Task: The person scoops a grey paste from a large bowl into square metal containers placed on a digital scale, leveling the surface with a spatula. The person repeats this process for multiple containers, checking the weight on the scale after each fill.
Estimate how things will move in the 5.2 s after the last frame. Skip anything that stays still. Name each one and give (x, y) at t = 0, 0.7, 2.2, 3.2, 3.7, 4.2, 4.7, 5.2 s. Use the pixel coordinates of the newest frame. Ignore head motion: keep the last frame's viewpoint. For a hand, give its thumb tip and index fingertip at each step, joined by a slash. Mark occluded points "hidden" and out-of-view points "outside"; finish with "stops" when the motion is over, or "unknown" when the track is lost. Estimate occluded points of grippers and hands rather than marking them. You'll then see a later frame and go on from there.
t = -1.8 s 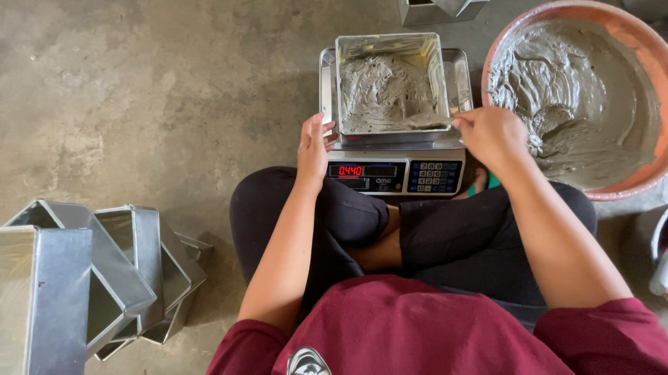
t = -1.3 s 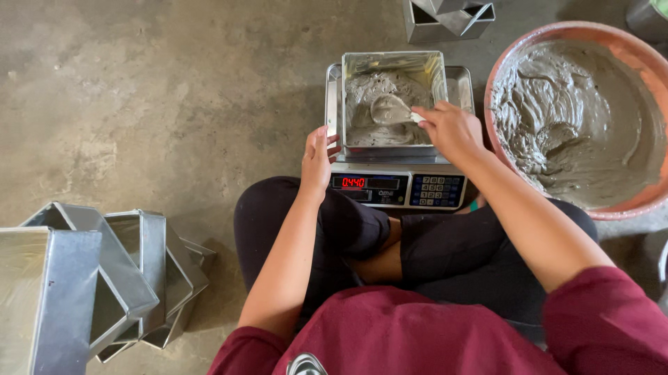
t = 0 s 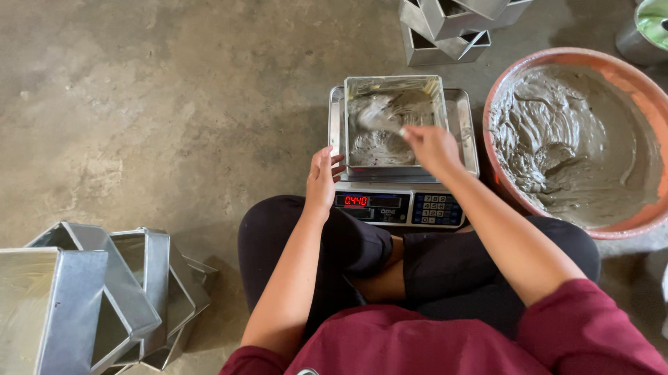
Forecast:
white plastic spatula: (388, 124) (401, 99) (391, 148) (412, 151) (396, 120) (408, 101) (423, 118) (440, 151)
right hand: (406, 137)/(405, 133) (418, 110)/(417, 104) (405, 153)/(400, 143) (428, 151)/(418, 141) (421, 125)/(415, 119) (424, 106)/(420, 98) (446, 123)/(438, 115) (463, 152)/(456, 145)

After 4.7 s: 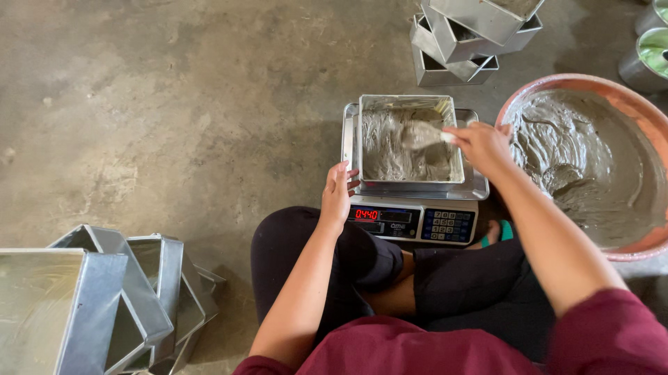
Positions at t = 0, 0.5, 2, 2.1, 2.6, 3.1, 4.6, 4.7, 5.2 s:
white plastic spatula: (432, 135) (448, 168) (449, 142) (443, 126) (449, 164) (453, 164) (609, 51) (606, 54) (520, 69)
square metal pan: (409, 141) (409, 141) (409, 141) (409, 141) (409, 141) (409, 141) outside outside outside
left hand: (340, 168)/(348, 162) (339, 168)/(348, 162) (337, 166)/(345, 161) (336, 166)/(344, 161) (339, 165)/(348, 159) (341, 163)/(348, 158) outside outside (436, 74)/(417, 50)
right hand: (454, 141)/(446, 133) (471, 170)/(464, 163) (465, 153)/(465, 141) (453, 137)/(454, 125) (463, 176)/(463, 169) (459, 157)/(473, 148) (608, 104)/(614, 87) (604, 109)/(610, 93) (531, 113)/(539, 100)

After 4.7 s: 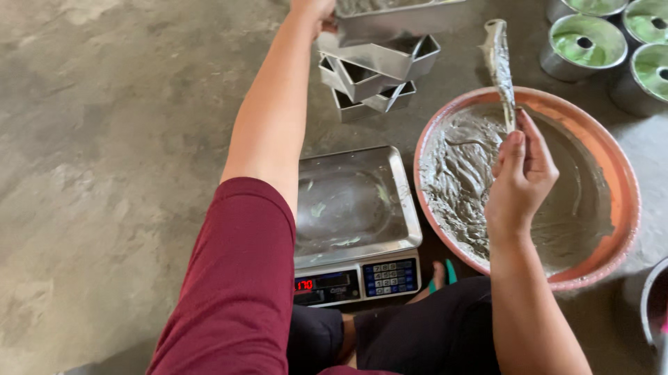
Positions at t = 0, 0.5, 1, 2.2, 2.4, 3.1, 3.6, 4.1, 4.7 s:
white plastic spatula: (502, 75) (425, 102) (252, 195) (261, 214) (365, 184) (435, 173) (458, 150) (473, 159) (523, 178)
square metal pan: outside outside outside (128, 284) (231, 226) (350, 184) (343, 199) stops
left hand: outside (351, 112)/(327, 92) (219, 326)/(193, 309) outside/(64, 373) (197, 299)/(168, 271) (307, 206)/(303, 184) (393, 286)/(400, 279) (389, 279)/(409, 267) (332, 250)/(335, 244)
right hand: (515, 131)/(518, 112) (447, 145)/(453, 129) (291, 214)/(293, 225) (275, 206)/(264, 232) (381, 196)/(363, 215) (438, 203)/(424, 193) (472, 183)/(460, 187) (485, 190)/(471, 202) (547, 202)/(539, 192)

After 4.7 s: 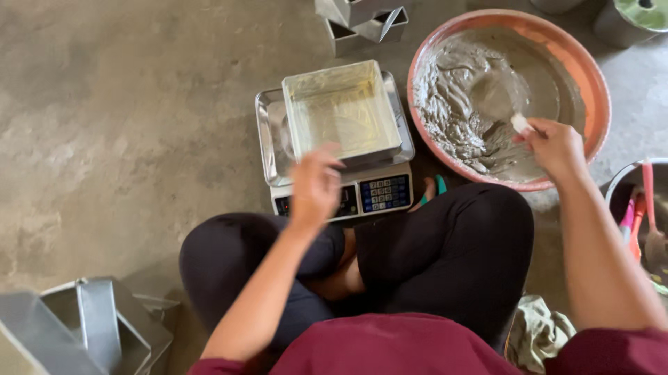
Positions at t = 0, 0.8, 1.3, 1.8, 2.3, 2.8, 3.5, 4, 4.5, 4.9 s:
white plastic spatula: (508, 107) (481, 157) (472, 159) (483, 46) (385, 85) (498, 142) (479, 103) (364, 115) (491, 163) (484, 165)
left hand: (330, 175)/(333, 168) (252, 151)/(257, 148) (255, 148)/(260, 148) (260, 145)/(266, 144) (263, 143)/(271, 142) (261, 147)/(265, 145) (261, 146)/(265, 146) (263, 143)/(270, 142) (263, 146)/(267, 145) (260, 147)/(264, 147)
right hand: (529, 127)/(523, 120) (509, 155)/(506, 158) (486, 162)/(485, 162) (488, 80)/(487, 62) (415, 111)/(409, 101) (530, 142)/(525, 142) (490, 123)/(485, 121) (396, 130)/(384, 120) (518, 160)/(518, 158) (505, 168)/(505, 165)

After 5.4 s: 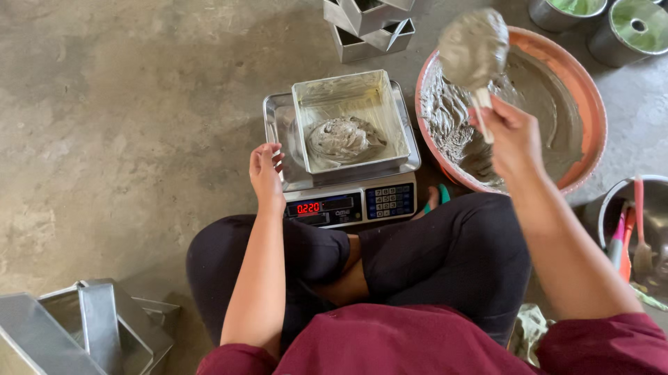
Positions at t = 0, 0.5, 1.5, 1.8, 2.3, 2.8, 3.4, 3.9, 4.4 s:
white plastic spatula: (477, 71) (400, 73) (500, 148) (458, 159) (457, 63) (452, 49) (490, 166) (466, 158) (401, 84)
left hand: (266, 148)/(273, 147) (281, 147)/(287, 145) (283, 153)/(277, 141) (285, 154)/(279, 141) (293, 151)/(285, 138) (287, 147)/(283, 135) stops
right hand: (481, 112)/(479, 97) (423, 108)/(415, 105) (518, 146)/(516, 146) (466, 164)/(463, 168) (461, 107)/(461, 90) (463, 93)/(456, 84) (511, 168)/(506, 164) (476, 160)/(475, 163) (425, 116)/(421, 113)

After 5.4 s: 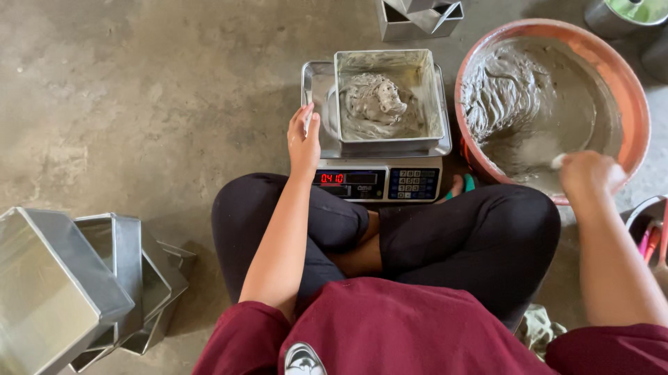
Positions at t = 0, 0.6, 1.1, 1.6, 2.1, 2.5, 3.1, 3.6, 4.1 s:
white plastic spatula: (543, 158) (422, 100) (436, 93) (549, 134) (509, 144) (405, 107) (386, 130) (424, 126) (426, 123)
right hand: (561, 161)/(572, 165) (469, 106)/(455, 106) (461, 110)/(446, 120) (568, 139)/(566, 150) (526, 138)/(540, 141) (425, 118)/(423, 112) (400, 132)/(396, 126) (449, 126)/(444, 122) (444, 124)/(443, 122)

